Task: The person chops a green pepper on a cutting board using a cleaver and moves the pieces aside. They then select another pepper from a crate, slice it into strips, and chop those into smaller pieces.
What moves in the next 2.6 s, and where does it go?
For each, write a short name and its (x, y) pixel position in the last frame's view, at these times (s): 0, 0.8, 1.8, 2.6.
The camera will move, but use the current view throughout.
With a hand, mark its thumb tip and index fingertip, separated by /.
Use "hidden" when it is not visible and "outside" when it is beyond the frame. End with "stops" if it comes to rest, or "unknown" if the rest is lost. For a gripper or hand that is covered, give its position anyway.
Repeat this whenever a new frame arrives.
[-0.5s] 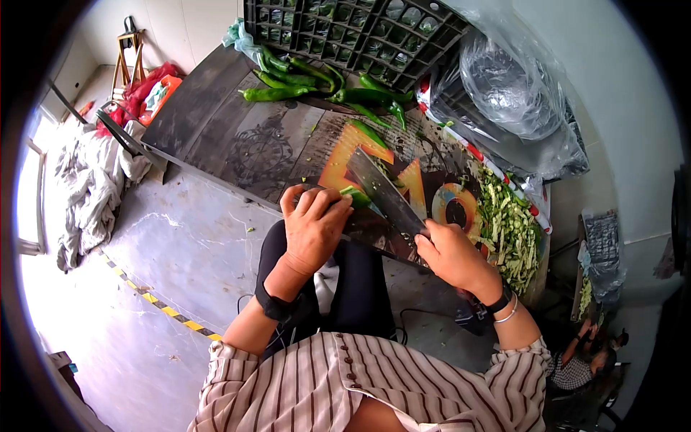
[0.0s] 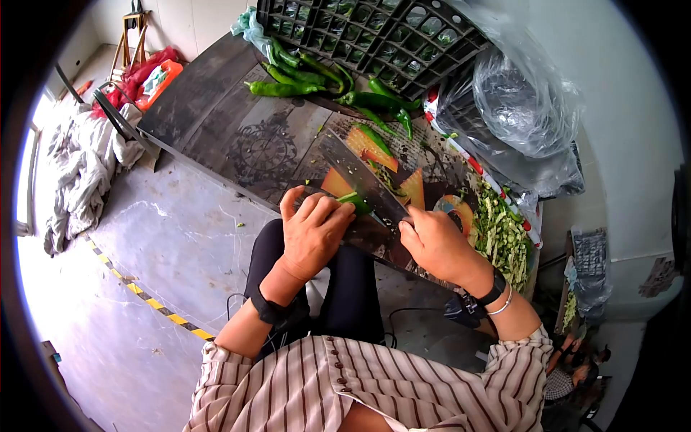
steel cleaver: (365, 179) (364, 164) (356, 179) (357, 173)
left hand: (347, 214)/(350, 204) (342, 223)/(345, 214) (336, 221)/(337, 212) (337, 220)/(337, 212)

